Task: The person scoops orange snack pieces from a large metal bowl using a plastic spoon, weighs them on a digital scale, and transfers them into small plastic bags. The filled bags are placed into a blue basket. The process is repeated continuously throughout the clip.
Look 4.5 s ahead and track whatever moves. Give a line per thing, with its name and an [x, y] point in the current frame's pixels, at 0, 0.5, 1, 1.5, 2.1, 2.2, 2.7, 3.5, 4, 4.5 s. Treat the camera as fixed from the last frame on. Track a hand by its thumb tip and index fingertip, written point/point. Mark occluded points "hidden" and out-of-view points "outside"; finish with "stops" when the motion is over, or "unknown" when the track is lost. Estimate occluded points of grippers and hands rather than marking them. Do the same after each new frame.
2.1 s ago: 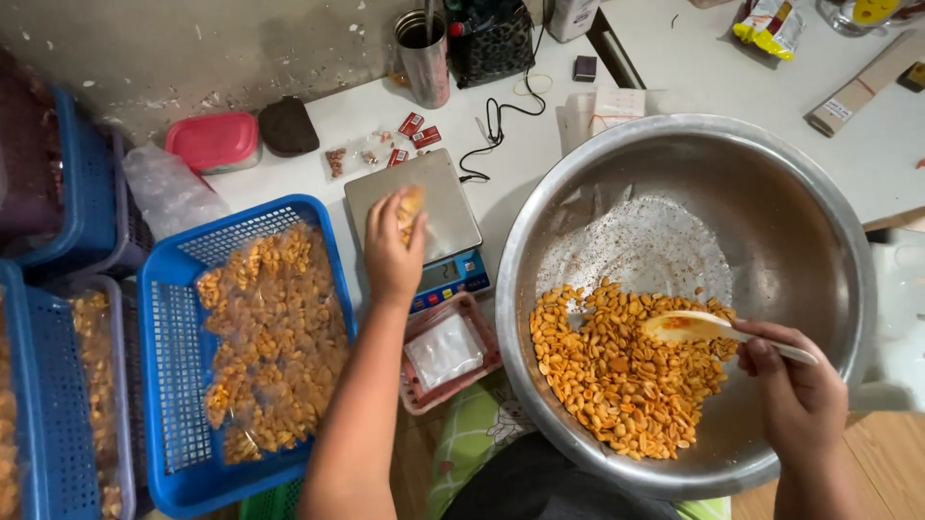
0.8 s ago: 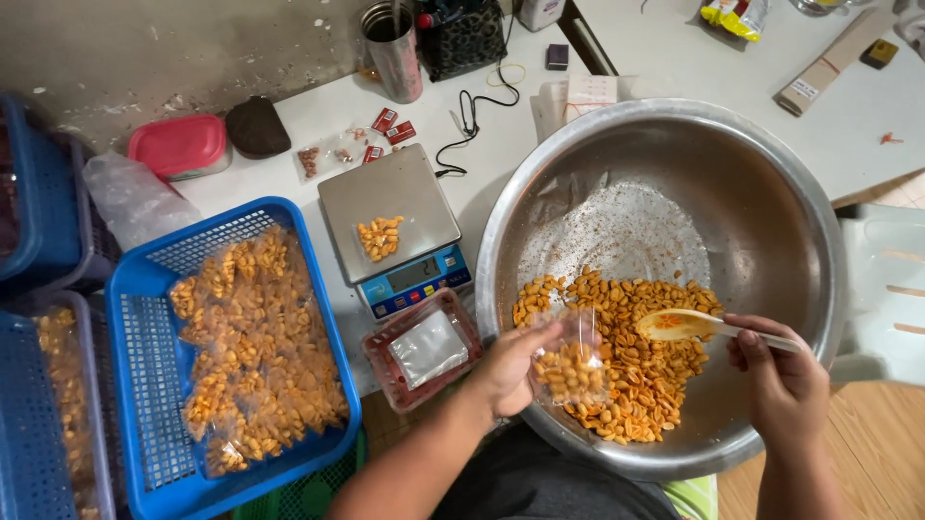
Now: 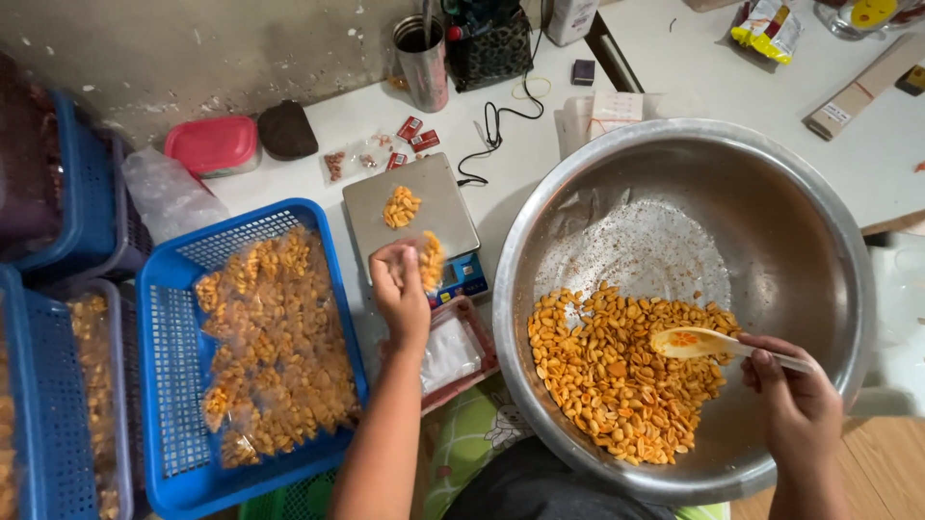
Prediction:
white plastic spoon: [714, 344] [721, 349] [721, 348] [722, 346] [711, 394] [699, 389] [667, 351] [689, 304] [680, 295] [630, 391]
small clear snack bag: [428, 263] [576, 349] [427, 259] [340, 233] hidden hidden hidden hidden hidden hidden
small clear snack bag: [402, 207] [402, 207] [402, 207] [341, 233] hidden hidden hidden hidden hidden hidden
small clear snack bag: hidden hidden hidden hidden hidden hidden [435, 315] [600, 352] [618, 342] [421, 236]
left hand: [408, 253]/[409, 252] [572, 338]/[585, 312] [442, 262]/[450, 252] [320, 222]/[290, 214] [421, 341]/[417, 334] [429, 370]/[437, 349] [416, 304]/[433, 306] [611, 365]/[604, 353] [608, 362]/[619, 341] [433, 245]/[423, 221]
right hand: [760, 353]/[746, 341] [771, 360]/[757, 348] [770, 357]/[758, 348] [767, 347]/[757, 339] [735, 390]/[738, 385] [693, 386]/[692, 395] [693, 344]/[677, 344] [726, 304]/[709, 292] [727, 289]/[710, 282] [653, 384]/[641, 390]

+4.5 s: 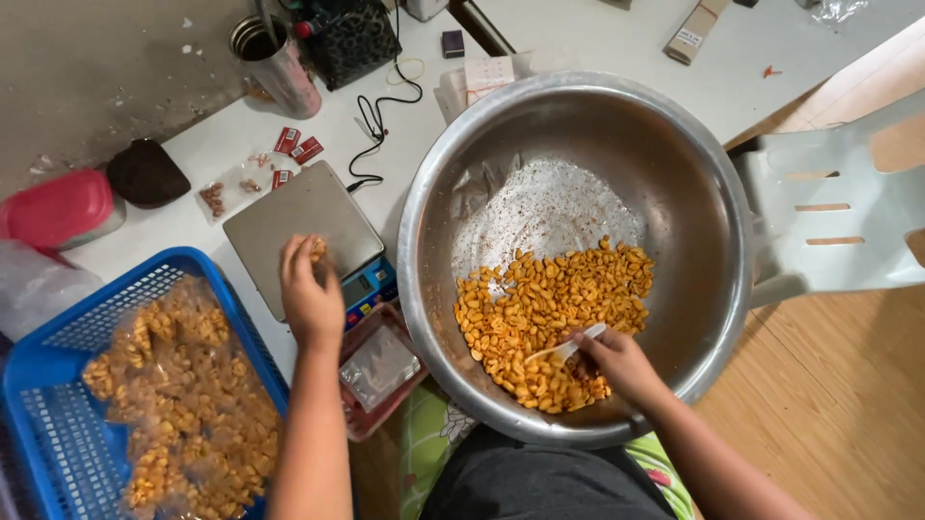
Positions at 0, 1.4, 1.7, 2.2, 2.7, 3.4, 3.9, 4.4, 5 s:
white plastic spoon: [564, 350] [567, 259] [551, 274] [619, 260] [621, 268] [640, 284] [644, 286] [650, 288] [658, 291]
small clear snack bag: [318, 256] [301, 259] [301, 259] [311, 268] [320, 275] [503, 348] [345, 295] [270, 275] [270, 275]
small clear snack bag: hidden [504, 334] [516, 324] [327, 225] [274, 243] [274, 243] [274, 243] [363, 266] [514, 363]
left hand: [334, 262]/[314, 240] [522, 352]/[513, 320] [539, 353]/[527, 313] [326, 238]/[330, 232] [303, 257]/[299, 255] [492, 322]/[511, 295] [347, 297]/[352, 288] [336, 252]/[311, 237] [496, 331]/[519, 320]
right hand: [582, 337]/[573, 345] [604, 250]/[589, 241] [589, 263]/[571, 253] [661, 247]/[646, 243] [662, 256]/[648, 252] [685, 273]/[668, 270] [686, 276]/[672, 273] [692, 278]/[677, 274] [702, 280]/[685, 276]

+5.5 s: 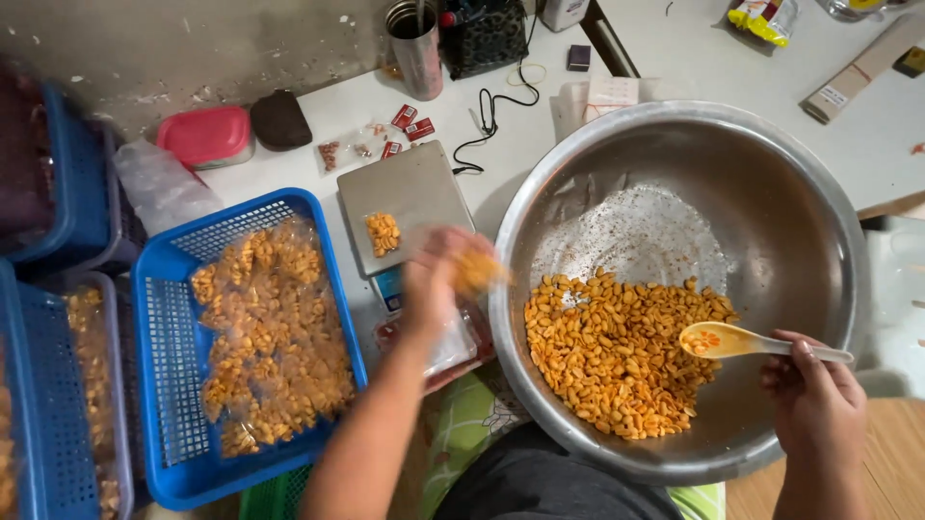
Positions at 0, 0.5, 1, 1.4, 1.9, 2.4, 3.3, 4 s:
white plastic spoon: [743, 342] [763, 338] [736, 326] [638, 293] [645, 363] [686, 291] [606, 341] [631, 318]
small clear snack bag: [383, 233] [398, 225] [255, 267] hidden hidden hidden hidden hidden
small clear snack bag: [477, 270] [397, 225] [255, 267] hidden hidden hidden hidden hidden
small clear snack bag: hidden hidden hidden hidden [429, 308] [594, 327] [632, 387] [656, 395]
left hand: [453, 242]/[468, 244] [385, 227]/[388, 221] [245, 262]/[260, 253] [438, 363]/[438, 336] [418, 312]/[425, 307] [589, 360]/[590, 333] [601, 350]/[603, 328] [633, 385]/[638, 380]
right hand: [797, 343]/[781, 335] [817, 342]/[801, 331] [771, 344]/[768, 317] [671, 313]/[654, 298] [671, 356]/[661, 356] [732, 289]/[716, 277] [617, 343]/[605, 337] [661, 308]/[653, 310]

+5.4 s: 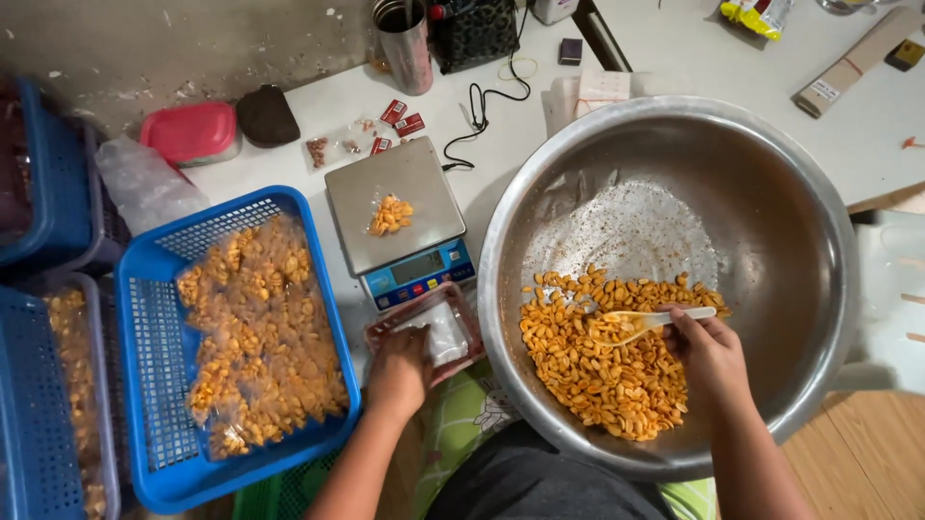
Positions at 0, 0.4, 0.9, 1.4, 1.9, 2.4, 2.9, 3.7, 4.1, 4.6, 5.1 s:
white plastic spoon: [645, 321] [635, 316] [644, 318] [718, 322] [714, 308] [731, 327] [633, 374] [667, 301] [672, 288] [647, 316] [649, 324]
small clear snack bag: [389, 215] [389, 215] [389, 215] [389, 215] [338, 243] [267, 262] hidden hidden hidden hidden hidden
small clear snack bag: hidden [462, 316] [583, 340] [383, 199] [364, 197] [364, 197] [364, 197] [364, 197] [364, 197] [364, 197] hidden
small clear snack bag: hidden hidden hidden hidden hidden hidden hidden [550, 333] [587, 345] [526, 316] [386, 180]
left hand: [429, 356]/[426, 328] [466, 304]/[467, 315] [599, 366]/[594, 329] [396, 196]/[400, 191] [303, 228]/[307, 223] [279, 277]/[244, 262] [415, 361]/[431, 342] [548, 323]/[571, 339] [606, 361]/[598, 343] [515, 297]/[537, 301] [401, 191]/[376, 168]
right hand: [678, 310]/[667, 312] [678, 305]/[665, 304] [673, 336]/[652, 322] [763, 341]/[753, 326] [781, 321]/[765, 308] [791, 332]/[776, 323] [657, 356]/[643, 366] [695, 291]/[680, 296] [715, 292]/[697, 301] [664, 322]/[656, 317] [691, 319]/[679, 312]

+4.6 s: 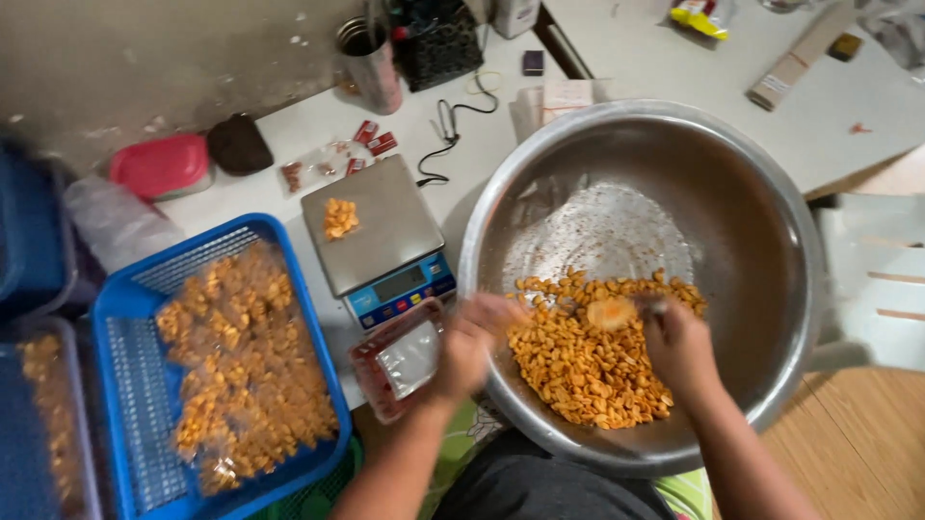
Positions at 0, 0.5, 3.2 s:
white plastic spoon: [624, 311] [627, 319] [717, 311]
small clear snack bag: [506, 321] [360, 197] [202, 316]
left hand: [493, 302]/[515, 305] [376, 208]/[349, 186] [225, 317]/[190, 309]
right hand: [641, 315]/[633, 311] [665, 310]/[654, 304] [748, 293]/[770, 314]

